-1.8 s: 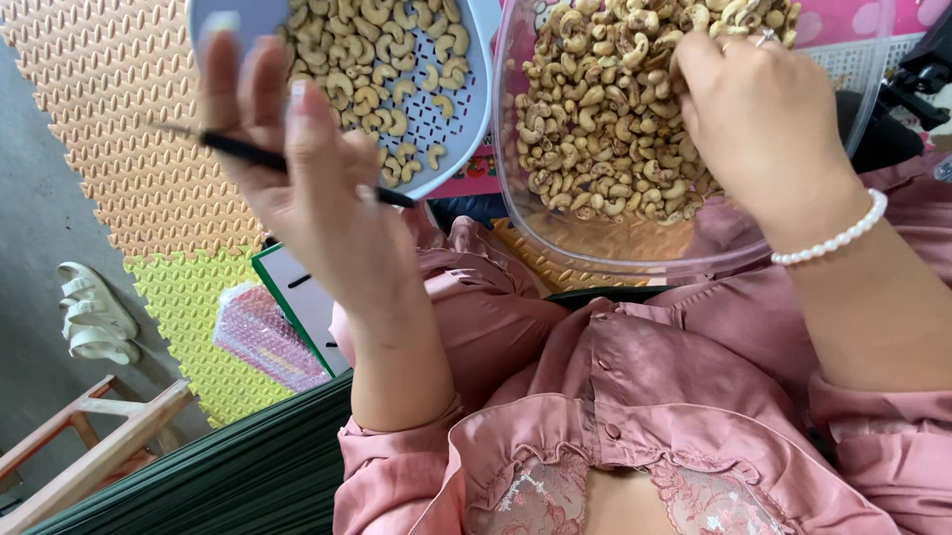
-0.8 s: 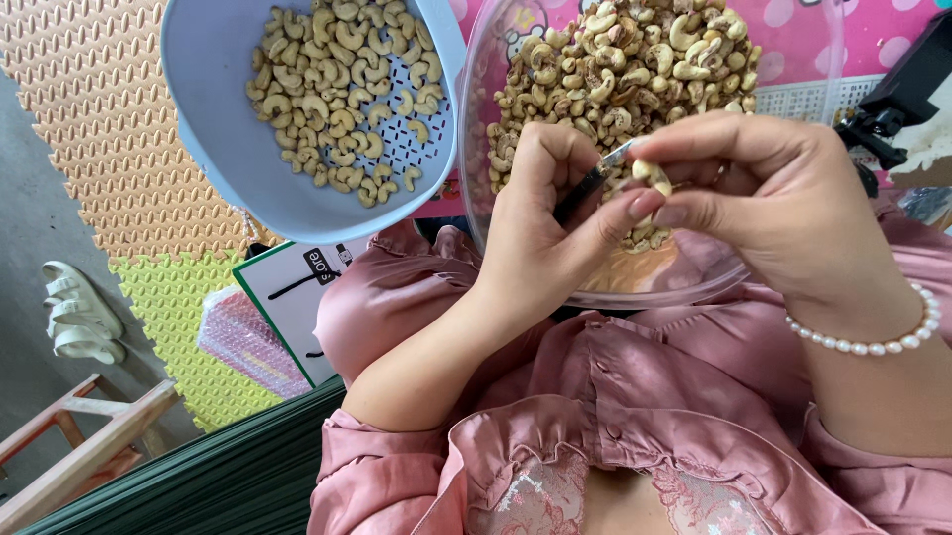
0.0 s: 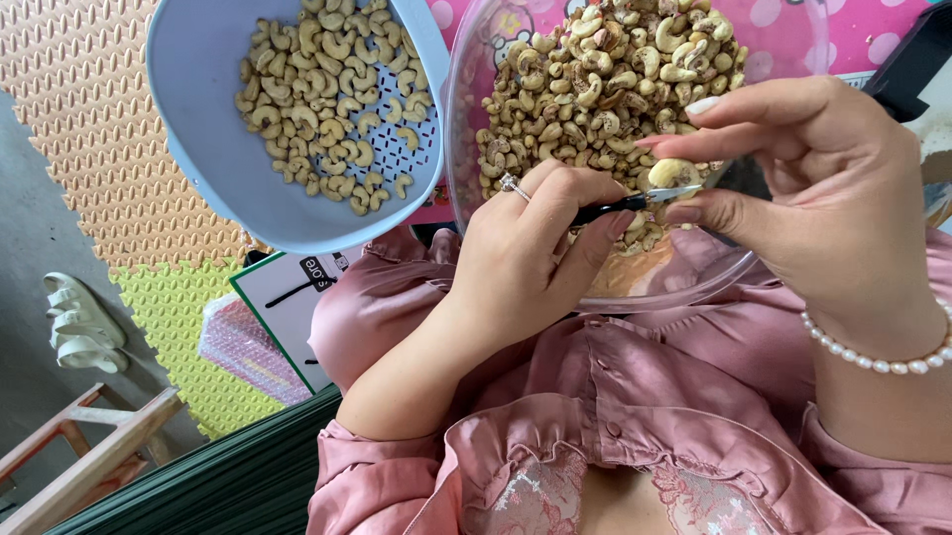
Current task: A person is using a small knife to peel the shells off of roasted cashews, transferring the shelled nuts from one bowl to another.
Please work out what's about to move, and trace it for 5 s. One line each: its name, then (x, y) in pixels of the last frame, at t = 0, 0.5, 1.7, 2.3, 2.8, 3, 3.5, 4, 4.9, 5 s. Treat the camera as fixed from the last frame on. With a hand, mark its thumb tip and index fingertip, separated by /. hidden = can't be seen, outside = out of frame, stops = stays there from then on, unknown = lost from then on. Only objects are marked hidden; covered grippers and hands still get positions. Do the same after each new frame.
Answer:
small black-handled knife: (607, 210) (604, 202) (610, 192) (613, 195) (608, 184) (600, 173) (606, 191) (605, 181) (597, 165) (592, 164)
cashew nut: (672, 174) (673, 166) (678, 160) (680, 157) (673, 147) (672, 154) (671, 152) (666, 142) stops
left hand: (620, 219)/(614, 191) (618, 210)/(610, 186) (621, 203)/(609, 179) (619, 205)/(611, 178) (615, 195)/(604, 172) (603, 186)/(596, 164) (616, 196)/(608, 179) (612, 191)/(602, 172) (604, 181)/(592, 167) (596, 177)/(586, 164)
right hand: (669, 201)/(712, 119) (654, 200)/(730, 121) (657, 198)/(747, 109) (651, 177)/(753, 118) (645, 159)/(746, 107) (643, 163)/(745, 113) (656, 165)/(752, 115) (650, 158)/(747, 111) (643, 160)/(742, 121) (635, 165)/(740, 121)

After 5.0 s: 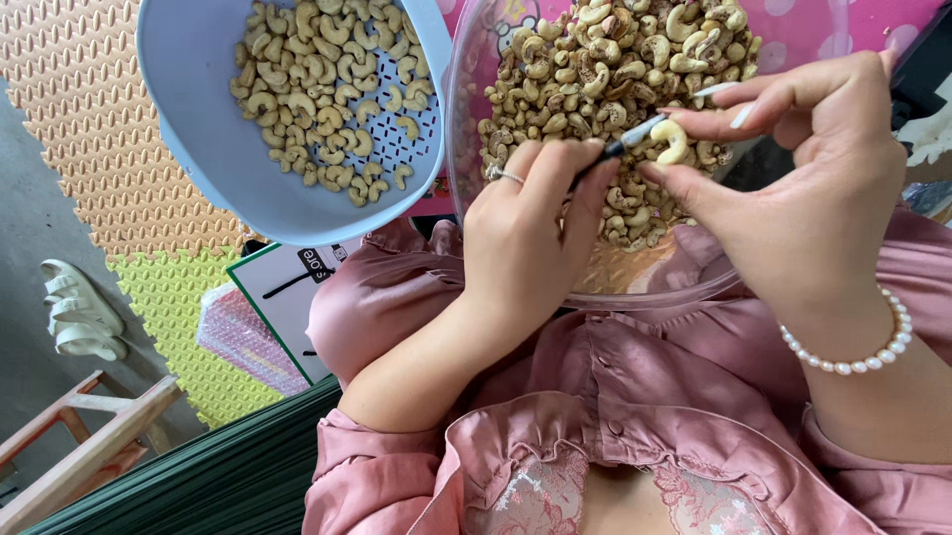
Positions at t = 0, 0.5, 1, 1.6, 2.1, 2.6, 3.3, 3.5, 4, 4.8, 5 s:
small black-handled knife: (599, 158) (606, 183) (605, 172) (607, 170) (613, 184) (611, 172) (613, 178) (616, 183) (599, 196) (301, 197) (302, 194)
cashew nut: (671, 140) (675, 137) (681, 134) (674, 154) (685, 155) (679, 158) (682, 164) (684, 176) (717, 126) (348, 138) hidden
left hand: (603, 171)/(593, 157) (620, 187)/(608, 173) (616, 180)/(608, 159) (610, 185)/(633, 145) (619, 192)/(609, 170) (615, 177)/(600, 159) (615, 185)/(601, 162) (616, 187)/(603, 174) (604, 186)/(594, 218) (365, 157)/(314, 147) (357, 181)/(287, 131)
right hand: (643, 160)/(756, 114) (653, 155)/(766, 118) (647, 151)/(748, 91) (650, 175)/(665, 125) (660, 181)/(709, 131) (654, 180)/(685, 128) (659, 184)/(685, 145) (659, 181)/(681, 154) (689, 147)/(718, 97) (652, 170)/(671, 146) (692, 169)/(681, 163)

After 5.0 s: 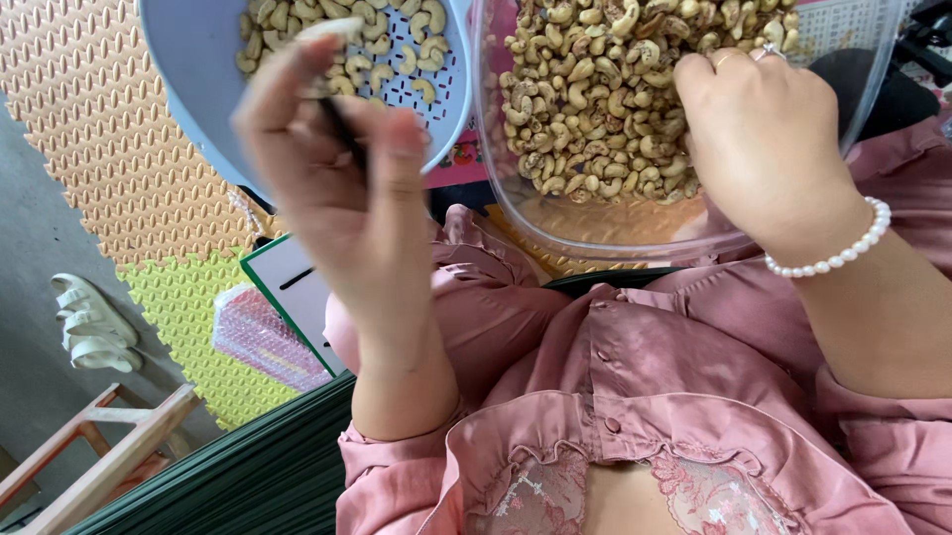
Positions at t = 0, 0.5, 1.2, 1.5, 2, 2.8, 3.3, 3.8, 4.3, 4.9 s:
small black-handled knife: (341, 129) (504, 110) (670, 116) (671, 121) (678, 138) (671, 127) (668, 131) (658, 110) (663, 117) (634, 101)
cashew nut: hidden (683, 111) (765, 73) (740, 105) (734, 105) (731, 97) (737, 93) (726, 101) (730, 91) (727, 68)
left hand: (400, 111)/(321, 58) (564, 115)/(546, 58) (689, 123)/(673, 95) (685, 130)/(671, 103) (687, 145)/(671, 117) (671, 138)/(662, 111) (669, 140)/(661, 111) (663, 119)/(647, 95) (667, 125)/(655, 100) (657, 110)/(641, 88)
right hand: (728, 115)/(716, 109) (674, 128)/(668, 94) (757, 97)/(753, 52) (738, 125)/(736, 65) (720, 121)/(745, 59) (709, 132)/(739, 60) (715, 120)/(748, 51) (711, 128)/(730, 55) (728, 122)/(734, 54) (712, 95)/(717, 30)

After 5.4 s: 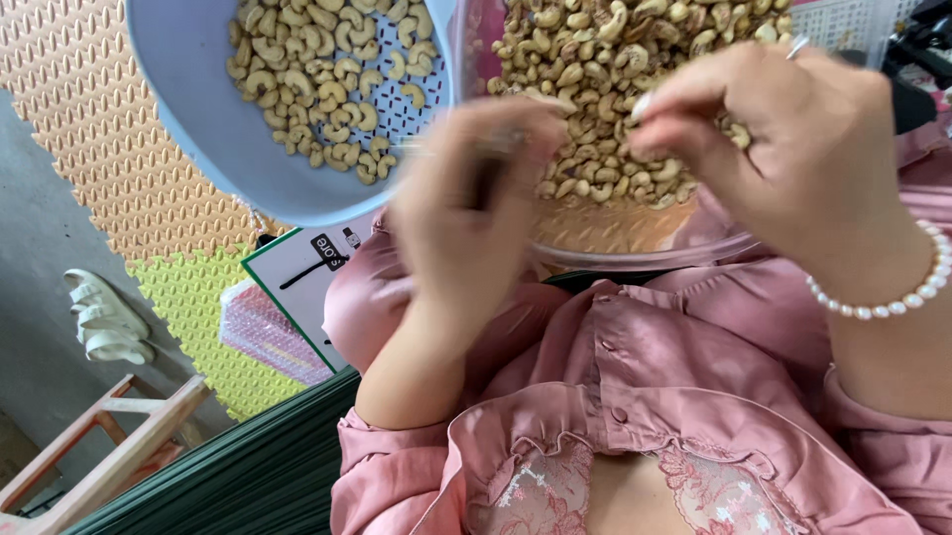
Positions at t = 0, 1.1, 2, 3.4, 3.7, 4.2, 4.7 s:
small black-handled knife: (488, 171) (416, 154) (622, 129) (232, 237) (339, 222) (538, 167) (592, 184)
cashew nut: hidden hidden hidden hidden (531, 134) (631, 120) (673, 127)
left hand: (530, 133)/(531, 124) (470, 127)/(453, 87) (626, 130)/(615, 115) (296, 189)/(283, 156) (398, 179)/(387, 144) (635, 135)/(600, 129) (678, 145)/(690, 122)
right hand: (633, 137)/(657, 110) (612, 99)/(595, 79) (711, 102)/(722, 33) (592, 146)/(583, 134) (536, 153)/(527, 131) (644, 154)/(625, 90) (673, 159)/(691, 99)

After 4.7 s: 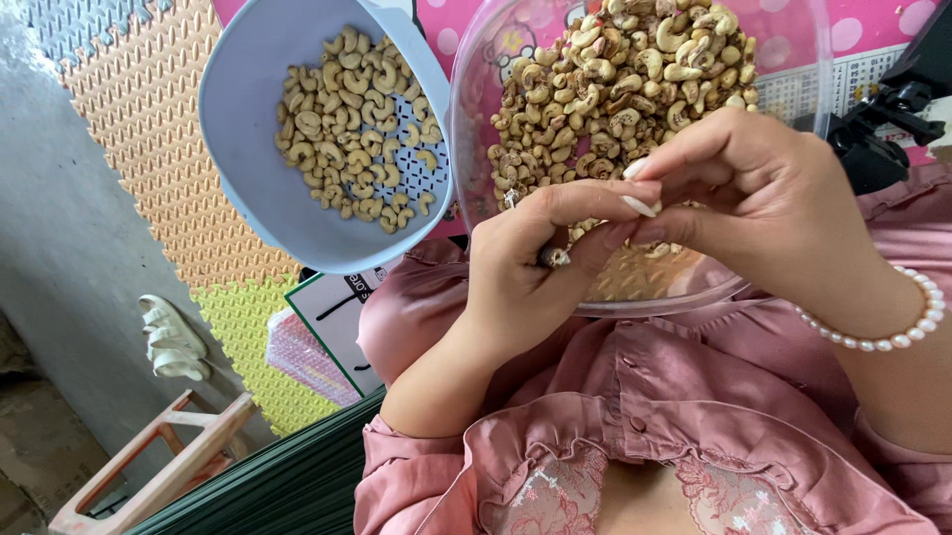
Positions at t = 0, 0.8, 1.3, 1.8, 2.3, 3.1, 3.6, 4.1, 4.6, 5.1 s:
small black-handled knife: (552, 257) (601, 224) (603, 222) (610, 224) (615, 228) (603, 218) (608, 220) (608, 220) (600, 220) (591, 218)
cashew nut: (627, 205) (687, 213) (683, 215) (693, 216) (695, 221) (686, 209) (684, 210) (680, 208) (675, 203) (675, 202)
left hand: (624, 225)/(626, 210) (597, 231)/(594, 207) (599, 230)/(597, 202) (605, 235)/(601, 209) (610, 239)/(613, 212) (603, 226)/(596, 199) (607, 231)/(597, 201) (607, 231)/(602, 204) (598, 229)/(592, 205) (591, 225)/(582, 201)
right hand: (637, 226)/(650, 176) (657, 248)/(673, 181) (650, 247)/(674, 176) (667, 247)/(680, 182) (671, 242)/(679, 187) (652, 232)/(673, 170) (653, 230)/(670, 173) (654, 210)/(666, 178) (646, 209)/(663, 176) (660, 231)/(670, 178)

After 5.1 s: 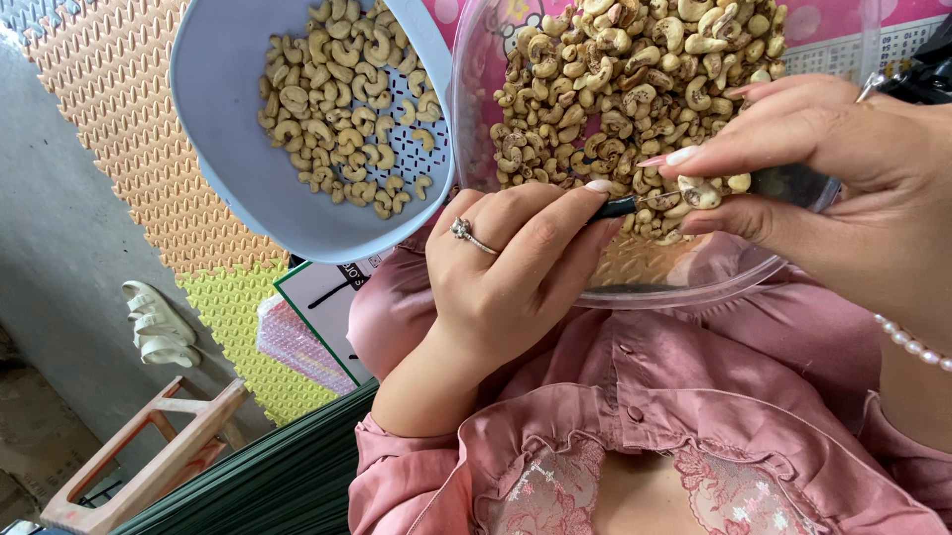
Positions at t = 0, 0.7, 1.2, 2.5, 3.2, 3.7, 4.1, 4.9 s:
small black-handled knife: (610, 208) (613, 207) (600, 221) (629, 224) (626, 217) (621, 205) (623, 208) (626, 214)
cashew nut: (699, 190) (706, 195) (709, 203) (709, 185) (712, 191) (709, 181) (708, 181) (713, 175)
left hand: (609, 216)/(600, 190) (611, 220)/(605, 193) (617, 229)/(615, 209) (628, 235)/(608, 210) (617, 228)/(609, 204) (616, 218)/(603, 190) (618, 219)/(606, 194) (624, 224)/(608, 198)
right hand: (681, 221)/(695, 163) (687, 206)/(680, 172) (689, 209)/(694, 181) (684, 223)/(751, 156) (672, 209)/(739, 164) (677, 196)/(721, 156) (682, 192)/(720, 153) (684, 204)/(749, 152)

